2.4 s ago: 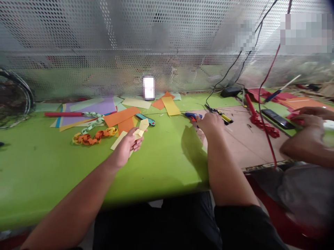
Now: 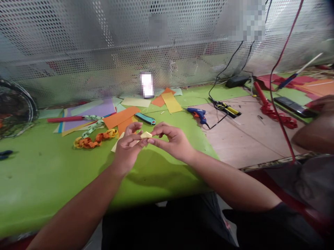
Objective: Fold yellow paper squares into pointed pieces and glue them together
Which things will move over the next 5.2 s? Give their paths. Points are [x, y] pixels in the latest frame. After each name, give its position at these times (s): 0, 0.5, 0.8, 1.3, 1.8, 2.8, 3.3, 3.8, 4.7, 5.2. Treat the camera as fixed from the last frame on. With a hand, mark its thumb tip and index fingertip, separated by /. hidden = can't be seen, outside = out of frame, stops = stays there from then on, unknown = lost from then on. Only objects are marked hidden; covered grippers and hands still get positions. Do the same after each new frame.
folded pointed yellow paper piece: [146, 135] [138, 134] [143, 135] [134, 129] [142, 134] [148, 139] [134, 130] [125, 126] [120, 126] [122, 127]
left hand: [148, 141]/[145, 141] [139, 133]/[137, 133] [143, 136]/[142, 138] [135, 128]/[132, 128] [144, 135]/[140, 134] [145, 137]/[144, 136] [136, 128]/[136, 131] [128, 123]/[127, 130] [124, 124]/[128, 124] [128, 124]/[131, 125]
right hand: [149, 142]/[150, 137] [167, 120]/[169, 124] [157, 133]/[155, 125] [177, 113]/[180, 116] [172, 118]/[171, 115] [147, 143]/[154, 145] [150, 140]/[148, 140] outside [155, 90]/[158, 85] [151, 96]/[155, 91]

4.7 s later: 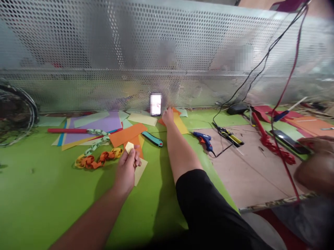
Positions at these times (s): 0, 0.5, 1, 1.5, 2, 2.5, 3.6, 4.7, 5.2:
folded pointed yellow paper piece: [130, 150] [132, 151] [132, 150] [133, 151] [133, 150] [133, 151] [134, 150] [154, 198] [144, 170]
left hand: [136, 148]/[138, 147] [139, 149]/[141, 149] [138, 150]/[140, 149] [138, 150]/[141, 150] [139, 150]/[141, 150] [140, 149]/[142, 150] [140, 149]/[141, 149] [169, 188]/[169, 184] unknown
right hand: [163, 110]/[165, 105] [157, 114]/[161, 109] [157, 114]/[160, 110] [156, 114]/[160, 110] [156, 114]/[160, 110] [156, 114]/[160, 109] [161, 106]/[163, 105] [123, 63]/[104, 105] [51, 117]/[65, 152]

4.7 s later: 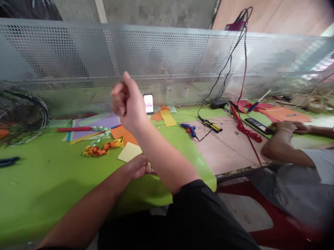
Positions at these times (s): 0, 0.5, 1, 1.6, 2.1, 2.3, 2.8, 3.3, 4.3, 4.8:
folded pointed yellow paper piece: [148, 166] [141, 151] [135, 140] [151, 146] [150, 145] [151, 146] [152, 146] [150, 145] [148, 139] [130, 133]
right hand: [123, 71]/[114, 91] [81, 104]/[87, 127] [131, 130]/[142, 140] [150, 144]/[156, 150] [153, 145]/[156, 149] [152, 147]/[153, 148] [152, 147]/[151, 147] [153, 144]/[153, 146] [151, 144]/[153, 143] [148, 117]/[151, 109]

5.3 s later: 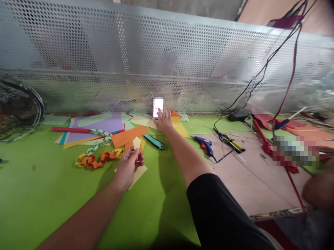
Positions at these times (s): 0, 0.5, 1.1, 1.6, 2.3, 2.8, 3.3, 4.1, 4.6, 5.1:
folded pointed yellow paper piece: [137, 145] [142, 147] [154, 158] [160, 161] [159, 167] [107, 173] [106, 176] [167, 175] [165, 179] [164, 180]
left hand: [142, 148]/[140, 151] [147, 152]/[144, 151] [156, 164]/[154, 162] [160, 170]/[158, 167] [158, 169]/[158, 164] [106, 173]/[105, 170] [104, 179]/[107, 175] [158, 177]/[159, 173] [157, 181]/[159, 176] [160, 182]/[164, 181]
right hand: [154, 119]/[157, 112] [161, 131]/[160, 131] [162, 165]/[157, 159] [160, 164]/[162, 167] [162, 172]/[159, 167] [165, 159]/[163, 162] [160, 164]/[165, 169] [175, 183]/[179, 180] [172, 186]/[176, 185] [167, 182]/[166, 184]

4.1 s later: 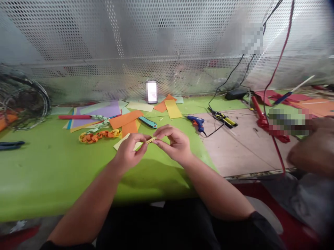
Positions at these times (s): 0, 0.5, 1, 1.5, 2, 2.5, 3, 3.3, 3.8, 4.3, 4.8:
left hand: [146, 145]/[146, 140] [145, 148]/[145, 142] [145, 145]/[148, 144] [144, 145]/[145, 148] [144, 143]/[144, 146] [143, 141]/[142, 146] [143, 140]/[141, 144] [143, 139]/[143, 142] [143, 140]/[143, 142] [140, 138]/[140, 140] [90, 123]/[117, 114]
right hand: [154, 143]/[157, 140] [151, 144]/[154, 143] [150, 145]/[148, 146] [149, 146]/[146, 147] [150, 148]/[145, 148] [150, 148]/[143, 148] [150, 146]/[145, 147] [151, 146]/[145, 147] [150, 146]/[146, 147] [145, 147]/[146, 138] [149, 144]/[148, 142]

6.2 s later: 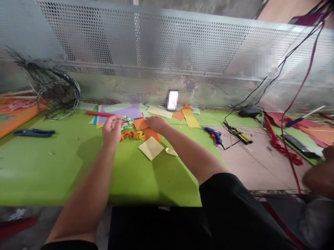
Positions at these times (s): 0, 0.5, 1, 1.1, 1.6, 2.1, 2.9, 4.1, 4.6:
orange rectangular paper sheet: [145, 123] [147, 109] [190, 135] [182, 132] [187, 136] [183, 141] [186, 139] [190, 150] [214, 165]
left hand: [121, 120]/[121, 117] [128, 121]/[126, 117] [177, 127]/[173, 124] [175, 125]/[171, 125] [174, 133]/[174, 133] [171, 130]/[169, 130] [175, 134]/[174, 132] [181, 136]/[182, 137] [194, 151]/[198, 162]
right hand: [151, 126]/[146, 123] [151, 115]/[149, 114] [189, 140]/[181, 135] [193, 135]/[187, 131] [183, 139]/[180, 140] [181, 141]/[179, 144] [184, 139]/[181, 138] [194, 141]/[185, 137] [195, 138]/[185, 143]

